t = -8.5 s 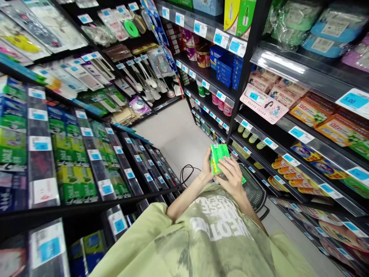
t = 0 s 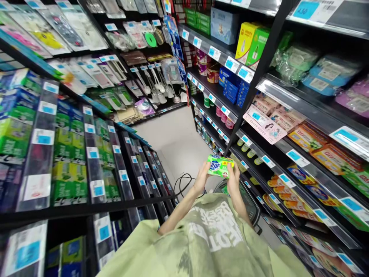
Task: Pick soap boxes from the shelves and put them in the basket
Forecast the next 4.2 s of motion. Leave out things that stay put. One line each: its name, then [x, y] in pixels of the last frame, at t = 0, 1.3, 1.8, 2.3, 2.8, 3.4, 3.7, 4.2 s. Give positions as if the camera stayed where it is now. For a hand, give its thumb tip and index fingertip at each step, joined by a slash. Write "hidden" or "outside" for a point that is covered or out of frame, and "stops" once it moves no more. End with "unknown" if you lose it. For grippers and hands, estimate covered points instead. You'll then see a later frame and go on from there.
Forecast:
green soap box: [220, 167] [213, 168] [210, 168] [209, 168] [208, 166] [216, 169] [217, 167] [211, 171]
left hand: [211, 162]/[215, 163] [211, 165]/[203, 154] [207, 165]/[201, 155] [194, 161]/[210, 156] [190, 156]/[210, 151] [214, 168]/[209, 158] [206, 160]/[210, 163] [215, 173]/[207, 165]
right hand: [228, 163]/[227, 160] [208, 176]/[220, 163] [205, 179]/[217, 161] [208, 181]/[215, 168] [207, 184]/[204, 185] [229, 163]/[214, 170] [223, 165]/[215, 169] [220, 169]/[221, 164]

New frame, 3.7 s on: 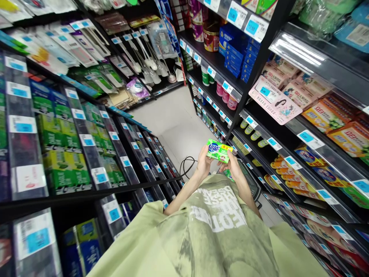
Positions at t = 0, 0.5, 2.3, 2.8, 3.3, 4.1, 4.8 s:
green soap box: [220, 152] [214, 155] [271, 103] [261, 102] [250, 101] hidden hidden
left hand: [208, 145]/[212, 148] [218, 158]/[209, 150] unknown
right hand: [227, 149]/[218, 154] [223, 154]/[225, 149] [263, 105]/[274, 97] [264, 97]/[271, 94] [250, 116]/[257, 106] [227, 176]/[232, 171] [226, 179]/[229, 175]

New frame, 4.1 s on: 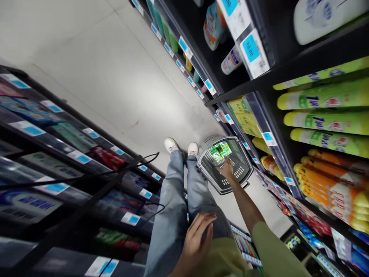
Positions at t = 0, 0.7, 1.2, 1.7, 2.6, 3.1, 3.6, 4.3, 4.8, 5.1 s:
green soap box: hidden [216, 153] [222, 182] outside hidden hidden hidden hidden hidden hidden
left hand: [209, 224]/[220, 220] [202, 199]/[208, 191] [213, 230]/[218, 219] outside/[272, 269] unknown
right hand: [217, 167]/[224, 158] [211, 158]/[216, 152] [220, 183]/[225, 176] outside/[314, 264] unknown

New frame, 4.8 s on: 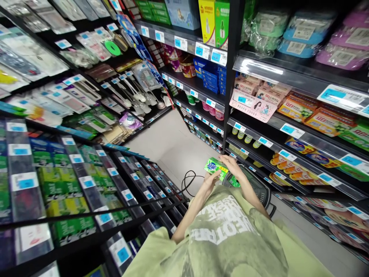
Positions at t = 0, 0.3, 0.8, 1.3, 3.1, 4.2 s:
left hand: [221, 170]/[218, 166] [217, 166]/[213, 164] [219, 166]/[210, 162] [221, 168]/[215, 159] [217, 165]/[215, 163] [213, 165]/[208, 163]
right hand: [219, 157]/[217, 159] [218, 160]/[217, 157] [218, 158]/[215, 160] [227, 158]/[215, 154] [222, 164]/[220, 162] [221, 160]/[215, 166]

